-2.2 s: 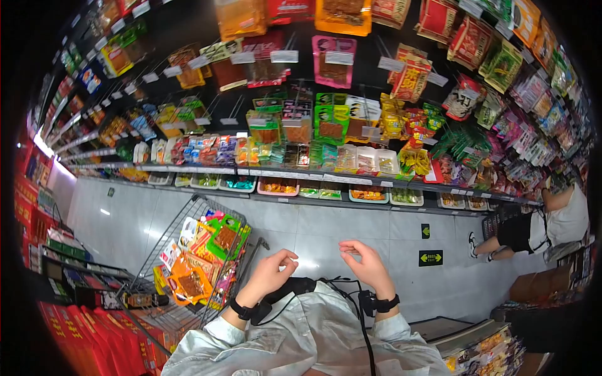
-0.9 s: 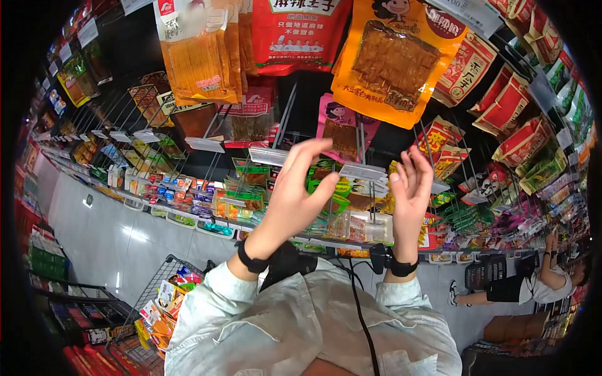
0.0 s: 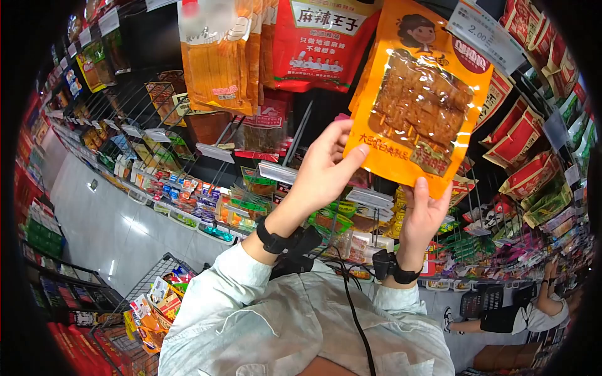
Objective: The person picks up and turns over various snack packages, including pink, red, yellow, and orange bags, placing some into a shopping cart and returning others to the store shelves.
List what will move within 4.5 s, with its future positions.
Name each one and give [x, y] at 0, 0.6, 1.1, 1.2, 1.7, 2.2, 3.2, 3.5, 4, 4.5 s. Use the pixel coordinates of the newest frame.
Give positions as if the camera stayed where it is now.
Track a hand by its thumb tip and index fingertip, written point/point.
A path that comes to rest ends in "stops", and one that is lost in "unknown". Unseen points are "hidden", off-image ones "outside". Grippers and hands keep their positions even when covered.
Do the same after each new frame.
orange tofu skewer snack packet: [420, 99] [440, 129] [429, 175] [377, 205] [328, 285] [307, 323] [183, 331] [157, 333] stops
left hand: [364, 149]/[362, 128] [355, 188]/[366, 161] [353, 238]/[365, 223] [337, 269]/[347, 263] [330, 358]/[342, 359] outside outside outside/[149, 373] outside outside
right hand: [422, 180]/[436, 163] [424, 232]/[452, 210] [424, 275]/[450, 247] [421, 282]/[425, 250] [377, 312]/[368, 309] [336, 345]/[332, 342] [165, 369]/[163, 367] [125, 348]/[115, 337] [148, 372]/[143, 364] outside

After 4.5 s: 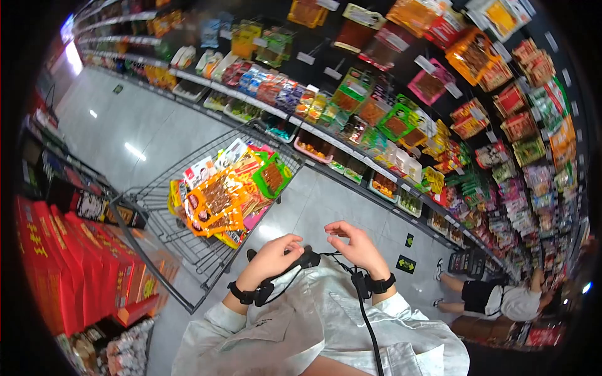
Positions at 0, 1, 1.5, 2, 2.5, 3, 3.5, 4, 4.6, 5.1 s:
orange tofu skewer snack packet: [472, 56] [472, 56] [472, 56] [472, 56] [472, 56] [472, 56] [473, 61] [477, 63] [483, 72] [480, 78]
left hand: [301, 251]/[300, 241] [416, 254]/[415, 249] [437, 204]/[436, 201] [422, 168]/[419, 165] [440, 98]/[439, 97] [457, 69]/[450, 55] [466, 69]/[464, 62] [468, 74]/[469, 67] [471, 74]/[471, 70] [471, 80]/[473, 78]
right hand: [331, 239]/[329, 228] [426, 251]/[424, 245] [447, 203]/[446, 198] [438, 155]/[435, 151] [449, 114]/[449, 105] [466, 90]/[470, 86] [470, 90]/[469, 83] [474, 98]/[471, 91] [477, 121]/[474, 112] [479, 114]/[478, 107]

